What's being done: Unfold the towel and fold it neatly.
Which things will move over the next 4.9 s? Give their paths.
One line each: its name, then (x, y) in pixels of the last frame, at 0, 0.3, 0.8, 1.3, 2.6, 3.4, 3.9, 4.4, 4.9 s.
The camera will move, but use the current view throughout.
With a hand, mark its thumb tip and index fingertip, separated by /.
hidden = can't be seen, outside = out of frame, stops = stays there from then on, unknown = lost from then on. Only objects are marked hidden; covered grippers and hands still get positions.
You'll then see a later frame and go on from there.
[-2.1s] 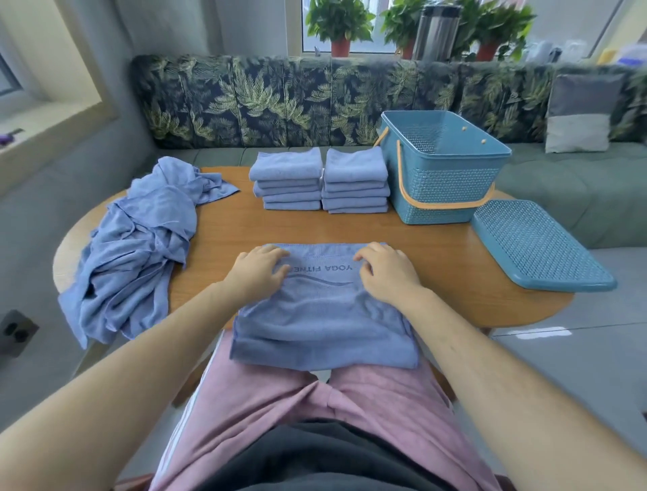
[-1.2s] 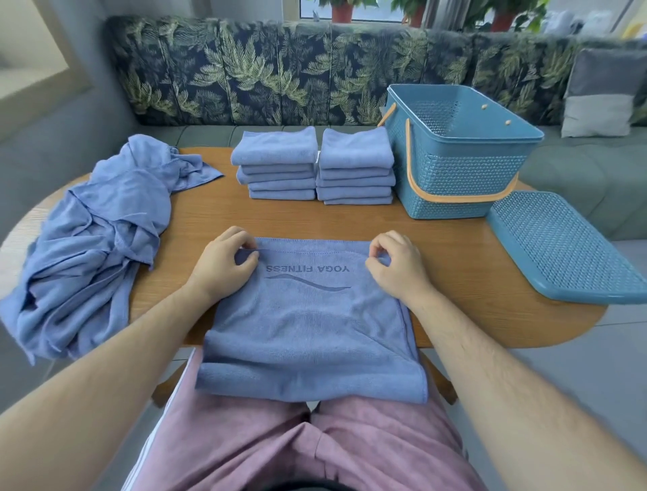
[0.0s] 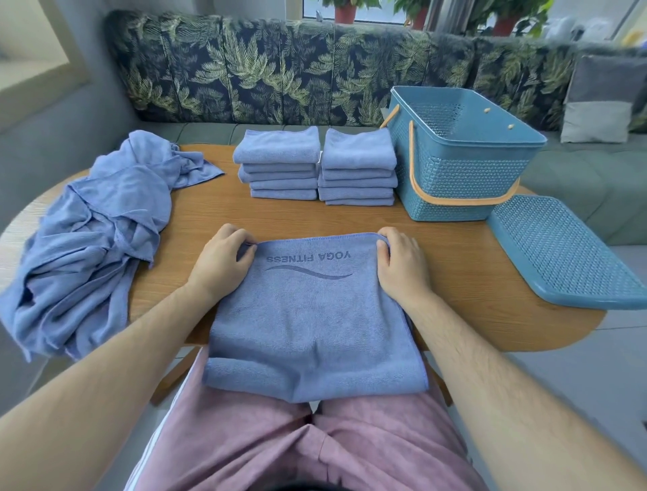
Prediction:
blue towel with YOGA FITNESS print: (314, 316) (319, 319) (316, 319) (319, 306) (295, 198) (312, 252) (315, 285) (315, 264) (316, 257)
left hand: (252, 249)/(252, 247) (253, 255)/(250, 253) (257, 250)/(246, 253) (252, 217)/(238, 223) (164, 18)/(166, 30) (226, 266)/(223, 269) (234, 266)/(232, 271) (250, 227)/(247, 231) (253, 214)/(248, 218)
right hand: (383, 242)/(379, 239) (383, 250)/(379, 249) (387, 250)/(382, 246) (402, 218)/(397, 216) (445, 61)/(444, 60) (408, 275)/(407, 276) (411, 274)/(410, 276) (391, 231)/(390, 236) (391, 223)/(395, 229)

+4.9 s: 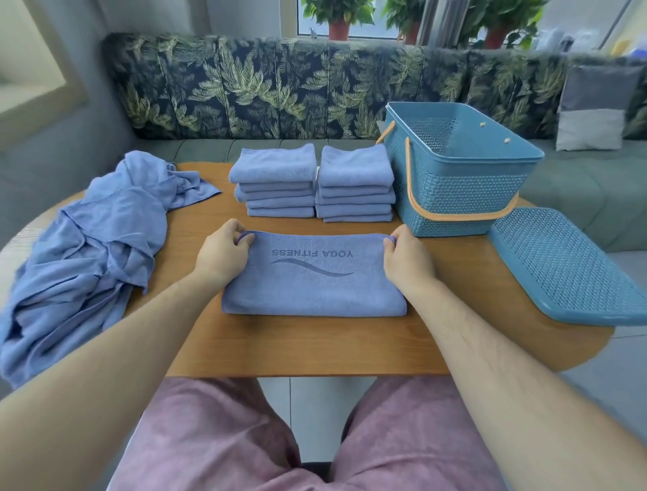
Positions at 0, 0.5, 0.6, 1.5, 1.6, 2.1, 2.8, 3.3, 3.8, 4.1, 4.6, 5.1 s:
blue towel with YOGA FITNESS print: (314, 274) (316, 273) (316, 272) (312, 278) (312, 277) (313, 281) (310, 293) (308, 311) (306, 284) (303, 266) stops
left hand: (250, 232)/(245, 236) (314, 258)/(317, 248) (319, 261)/(322, 246) (281, 253)/(270, 233) (280, 253)/(270, 233) (297, 277)/(303, 269) (302, 312)/(305, 297) (269, 382)/(301, 355) (274, 263)/(274, 260) (278, 236)/(282, 235) (309, 270)/(310, 246) (292, 273)/(279, 258)
right hand: (390, 238)/(394, 244) (329, 256)/(325, 237) (324, 259)/(324, 238) (348, 257)/(359, 239) (348, 258)/(359, 239) (316, 283)/(321, 272) (327, 324)/(325, 308) (364, 370)/(333, 352) (347, 268)/(339, 267) (330, 247)/(326, 239) (314, 260)/(314, 241) (328, 267)/(332, 244)

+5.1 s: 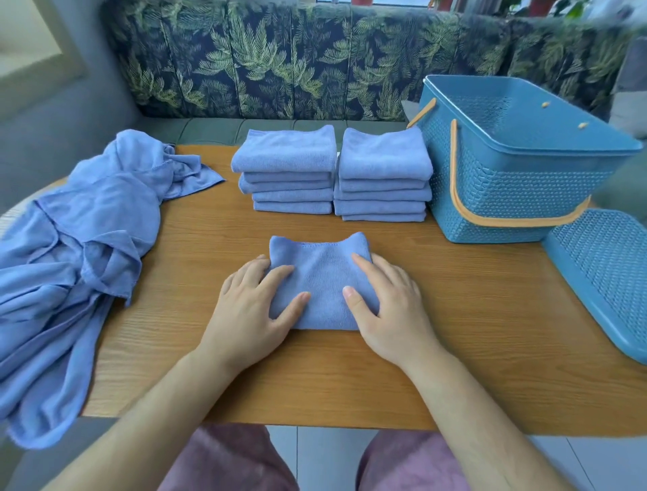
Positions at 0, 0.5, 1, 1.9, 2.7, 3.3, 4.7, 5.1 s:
blue towel with YOGA FITNESS print: (320, 283) (319, 285) (287, 119) (290, 149) (282, 144) stops
plain blue towel: (104, 208) (104, 208) (104, 208) (104, 208) (118, 210) (151, 236) (239, 351) (264, 346)
left hand: (304, 295)/(289, 272) (308, 311)/(290, 268) (273, 122)/(250, 87) (286, 146)/(289, 133) (90, 212)/(96, 219) (116, 209)/(126, 205) (188, 302)/(178, 306) (169, 275)/(160, 267)
right hand: (348, 289)/(354, 258) (352, 299)/(354, 258) (320, 122)/(327, 92) (297, 147)/(300, 136) (113, 221)/(118, 211) (164, 219)/(157, 217) (288, 293)/(289, 299) (373, 252)/(370, 250)

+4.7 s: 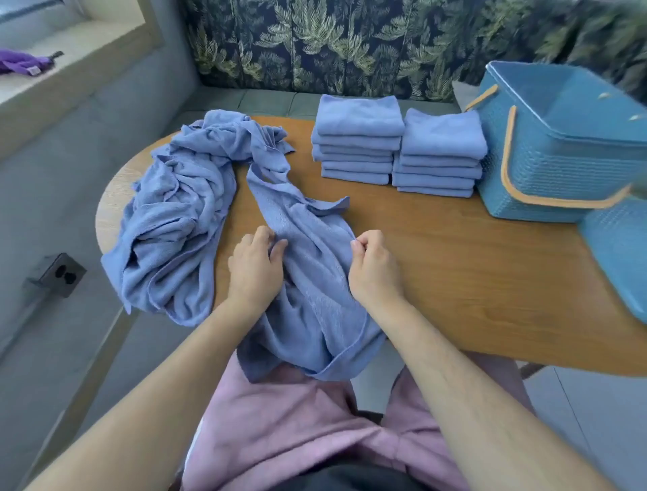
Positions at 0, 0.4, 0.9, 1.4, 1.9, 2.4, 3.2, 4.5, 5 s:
plain blue towel: (308, 289) (355, 311) (413, 223) (475, 128) (472, 223) (567, 128) (460, 102) (397, 266) (404, 285)
left hand: (280, 242)/(272, 244) (287, 213)/(277, 208) (278, 47)/(284, 10) outside outside (274, 8)/outside outside (322, 282)/(323, 259) (353, 276)/(352, 253)
right hand: (359, 243)/(360, 248) (444, 211)/(440, 210) (589, 51)/(563, 60) outside outside outside (589, 28)/(585, 21) (447, 301)/(442, 275) (424, 284)/(420, 256)

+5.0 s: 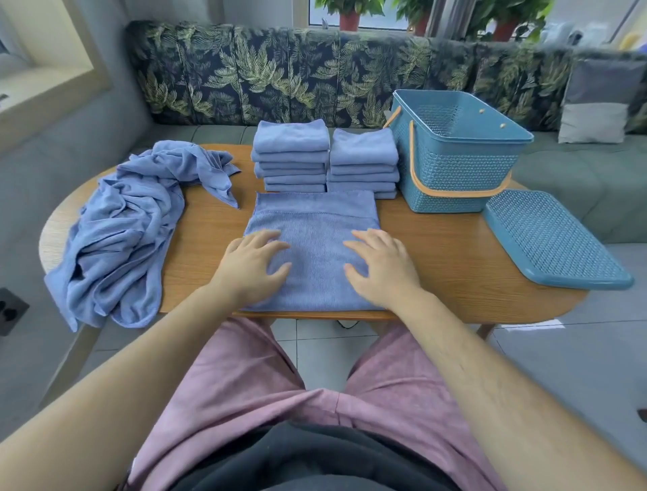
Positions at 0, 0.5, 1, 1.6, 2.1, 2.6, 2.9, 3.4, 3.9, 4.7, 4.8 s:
plain blue towel: (315, 251) (317, 277) (323, 291) (318, 291) (320, 289) (319, 294) (318, 293) (319, 291) (315, 295) (324, 130) (331, 133)
left hand: (288, 262)/(288, 247) (308, 281)/(301, 264) (314, 273)/(311, 257) (261, 251)/(255, 248) (261, 237)/(255, 235) (259, 241)/(255, 240) (260, 241)/(254, 243) (261, 238)/(249, 246) (259, 239)/(243, 239) (218, 58)/(200, 61) (204, 34)/(185, 47)
right hand: (348, 263)/(346, 243) (332, 278)/(339, 250) (352, 262)/(351, 244) (377, 252)/(380, 243) (381, 239)/(379, 239) (378, 246)/(375, 245) (379, 242)/(377, 244) (384, 243)/(383, 243) (380, 250)/(381, 251) (446, 85)/(447, 83) (462, 65)/(466, 65)

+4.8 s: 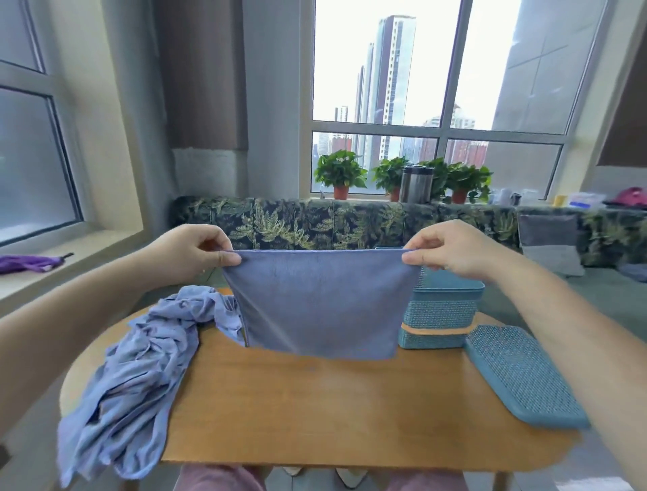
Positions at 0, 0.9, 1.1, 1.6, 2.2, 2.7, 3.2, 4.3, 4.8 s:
plain blue towel: (321, 302) (319, 302) (319, 359) (319, 401) (319, 382) (317, 382) (323, 385) (324, 395) (325, 391)
left hand: (247, 255)/(231, 253) (250, 307)/(244, 301) (248, 378)/(242, 372) (252, 382)/(250, 381) (268, 352)/(263, 354) (321, 381)/(320, 362) (294, 376)/(288, 357) (299, 390)/(277, 397) (323, 395)/(320, 372)
right hand: (403, 259)/(405, 259) (386, 302)/(385, 299) (386, 377)/(389, 375) (391, 388)/(395, 392) (375, 359)/(381, 364) (324, 375)/(327, 359) (362, 380)/(368, 364) (347, 389)/(332, 371) (328, 395)/(327, 373)

